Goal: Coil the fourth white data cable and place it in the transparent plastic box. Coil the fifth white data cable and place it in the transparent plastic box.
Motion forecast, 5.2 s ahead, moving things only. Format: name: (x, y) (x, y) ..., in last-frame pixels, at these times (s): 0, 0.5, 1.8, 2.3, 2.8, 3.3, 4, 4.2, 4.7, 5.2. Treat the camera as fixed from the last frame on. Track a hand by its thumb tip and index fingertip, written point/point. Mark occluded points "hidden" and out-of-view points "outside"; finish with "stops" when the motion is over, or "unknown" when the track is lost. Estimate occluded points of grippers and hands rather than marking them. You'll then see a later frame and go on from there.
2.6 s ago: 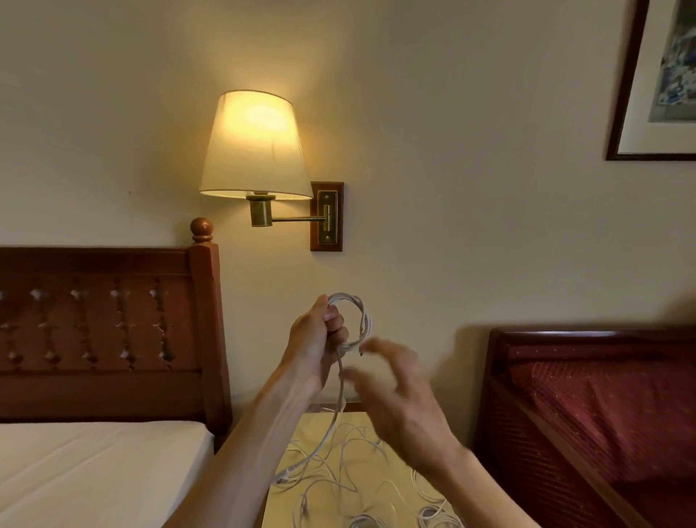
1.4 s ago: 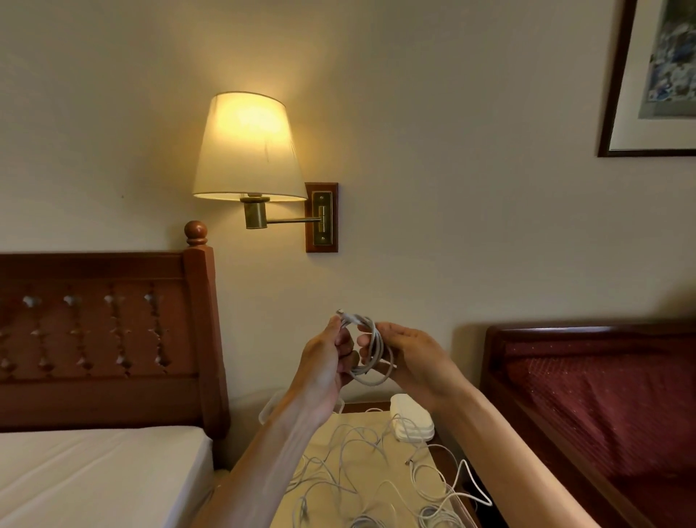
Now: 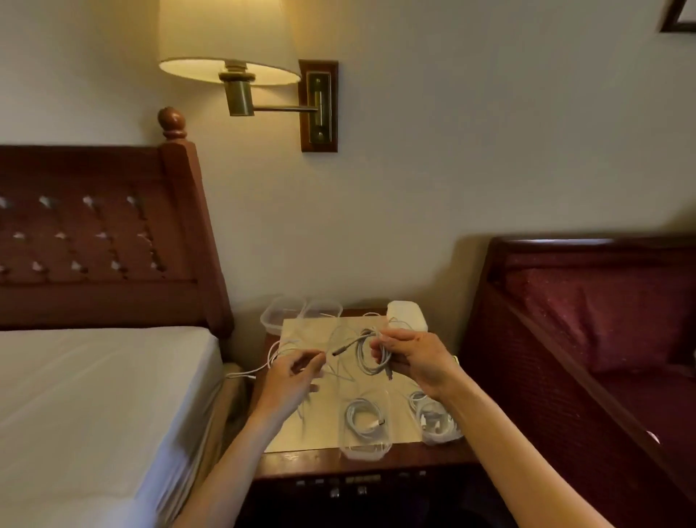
white data cable: (370, 352) (361, 415) (391, 415) stops
white data cable: (433, 373) (433, 373) (433, 373) (433, 373) (433, 373) (433, 373) (433, 373) (433, 373) (441, 368) (419, 318)
transparent plastic box: (365, 425) (365, 425) (390, 404) (394, 416) stops
transparent plastic box: (321, 316) (321, 316) (321, 316) (318, 311) (312, 307) (325, 413) (337, 416) (338, 409) stops
left hand: (323, 356)/(327, 356) (314, 458)/(312, 429) (309, 451)/(312, 434) (290, 417)/(290, 399) (288, 418)/(289, 398) (289, 423)/(288, 404) (286, 441)/(288, 415) (282, 421)/(285, 408) (294, 365)/(297, 375) (306, 328)/(303, 312)
right hand: (381, 340)/(372, 341) (360, 448)/(348, 418) (372, 438)/(369, 401) (321, 330)/(316, 326) (320, 322)/(315, 323) (343, 454)/(338, 454) (343, 457)/(340, 432) (375, 384)/(370, 372) (382, 360)/(396, 368) (368, 300)/(369, 309)

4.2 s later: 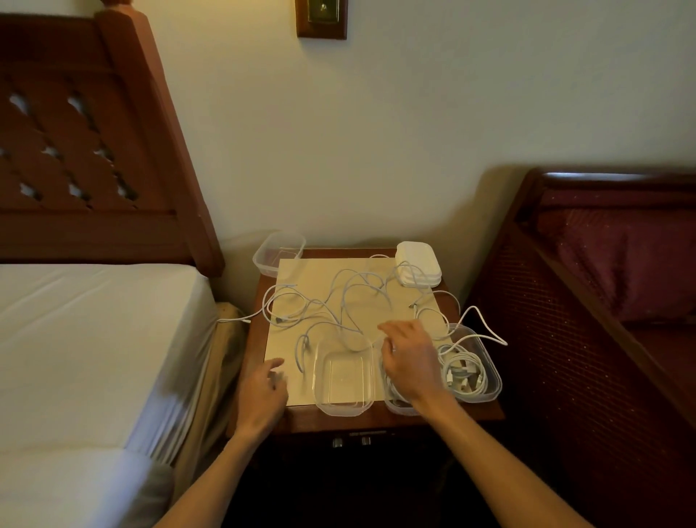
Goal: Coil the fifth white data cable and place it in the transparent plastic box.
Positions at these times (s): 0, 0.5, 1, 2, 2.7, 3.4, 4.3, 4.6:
white data cable: (455, 324) (459, 320) (443, 265) (372, 139) (329, 130) (364, 109) (370, 89) (336, 80)
left hand: (281, 374)/(284, 359) (292, 314)/(296, 325) (307, 274)/(303, 255) (355, 158)/(357, 117) (225, 67)/(234, 69) (305, 75)/(326, 86) (315, 55)/(326, 79) (247, 39)/(261, 67)
right hand: (387, 339)/(381, 325) (393, 309)/(409, 319) (384, 242)/(383, 253) (383, 146)/(373, 157) (421, 181)/(409, 198) (415, 111)/(409, 161) (439, 90)/(442, 137) (446, 97)/(461, 133)

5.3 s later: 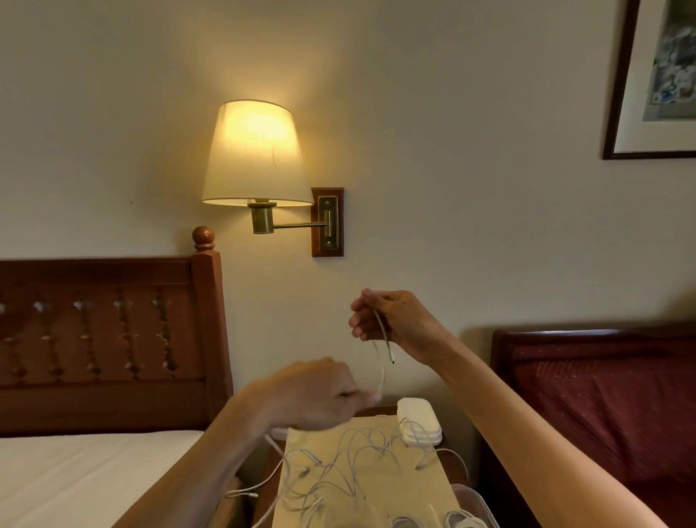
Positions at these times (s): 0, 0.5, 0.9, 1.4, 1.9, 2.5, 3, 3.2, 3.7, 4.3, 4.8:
white data cable: (383, 368) (350, 317) (362, 297) (386, 349) (352, 341) (382, 293) (364, 325) (367, 313) (393, 280) (384, 295) (384, 292)
left hand: (379, 390)/(335, 415) (347, 288)/(331, 313) (315, 326)/(308, 355) (379, 388)/(339, 411) (342, 310)/(332, 333) (304, 344)/(307, 369) (357, 314)/(347, 335) (356, 295)/(350, 303) (338, 316)/(340, 339) (382, 292)/(378, 309) (358, 271)/(356, 288)
right hand: (367, 290)/(351, 312) (365, 299)/(350, 316) (390, 281)/(393, 287) (371, 294)/(355, 315) (361, 312)/(348, 342) (409, 272)/(412, 277) (361, 302)/(352, 327) (370, 293)/(357, 321) (416, 253)/(420, 265) (382, 272)/(382, 301) (403, 262)/(397, 280)

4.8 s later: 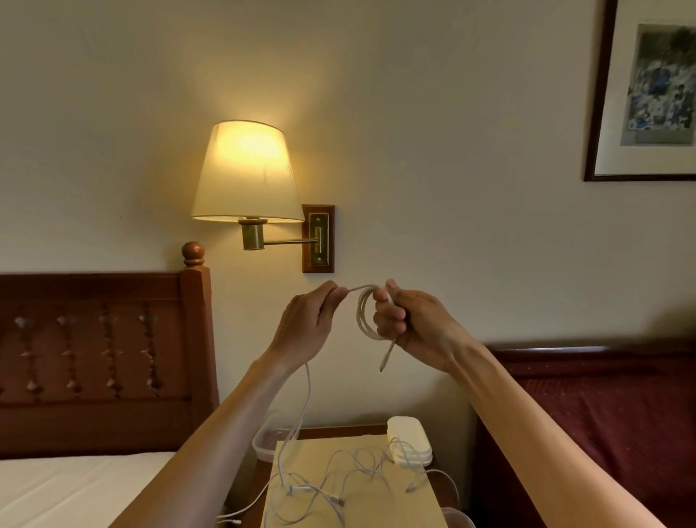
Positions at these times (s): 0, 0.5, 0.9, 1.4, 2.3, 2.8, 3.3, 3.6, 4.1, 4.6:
white data cable: (370, 311) (396, 318) (366, 340) (383, 318) (397, 310) (367, 335) (377, 332) (372, 329) (357, 334) (367, 318)
left hand: (344, 290)/(342, 307) (382, 373)/(354, 400) (350, 319)/(349, 339) (317, 363)/(317, 385) (345, 413)/(350, 427) (335, 307)/(333, 336) (320, 353)/(329, 357) (323, 338)/(334, 337) (343, 321)/(368, 332) (355, 374)/(363, 389)
right hand: (388, 282)/(382, 300) (390, 283)/(383, 308) (369, 321)/(363, 348) (404, 295)/(396, 301) (412, 284)/(403, 295) (377, 310)/(371, 338) (390, 299)/(397, 317) (387, 304)/(391, 314) (374, 301)/(373, 319) (385, 287)/(382, 302)

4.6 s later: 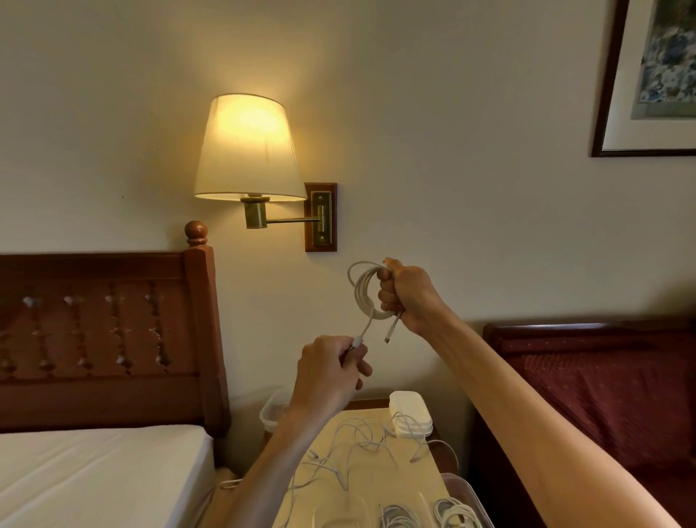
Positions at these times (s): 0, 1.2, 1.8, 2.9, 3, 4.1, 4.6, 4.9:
white data cable: (372, 292) (353, 315) (356, 315) (340, 307) (335, 308) (353, 335) (354, 464) (331, 520)
left hand: (361, 345)/(369, 359) (347, 275)/(366, 300) (341, 284)/(355, 314) (313, 282)/(322, 307) (310, 283)/(318, 308) (331, 309)/(336, 337) (298, 457)/(313, 471) outside
right hand: (390, 262)/(387, 276) (362, 270)/(355, 301) (377, 294)/(370, 295) (341, 363)/(334, 363) (359, 344)/(351, 341) (370, 324)/(353, 323) (367, 447)/(359, 452) outside

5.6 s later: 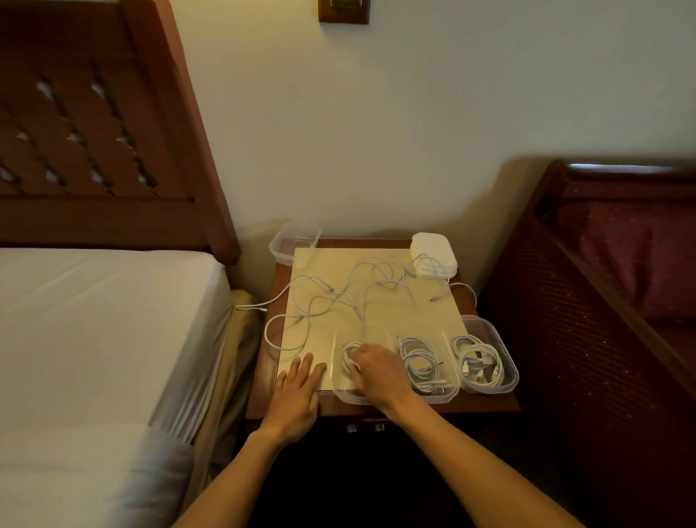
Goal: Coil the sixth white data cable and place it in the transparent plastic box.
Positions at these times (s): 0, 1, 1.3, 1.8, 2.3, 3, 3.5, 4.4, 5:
white data cable: (337, 302) (340, 189) (389, 101) (375, 105) (408, 58) (471, 95) outside outside outside
left hand: (319, 386)/(322, 358) (324, 192)/(318, 171) (373, 96)/(381, 99) (281, 132)/(294, 114) (378, 93)/(385, 96) (350, 109)/(348, 47) (399, 46)/(396, 94) outside/(424, 51) (314, 106)/(318, 153)
right hand: (351, 361)/(355, 362) (350, 195)/(352, 191) (382, 144)/(381, 145) (433, 123)/(422, 134) (401, 100)/(388, 114) (483, 40)/(475, 99) (472, 25)/(491, 41) (473, 2)/(421, 66) outside

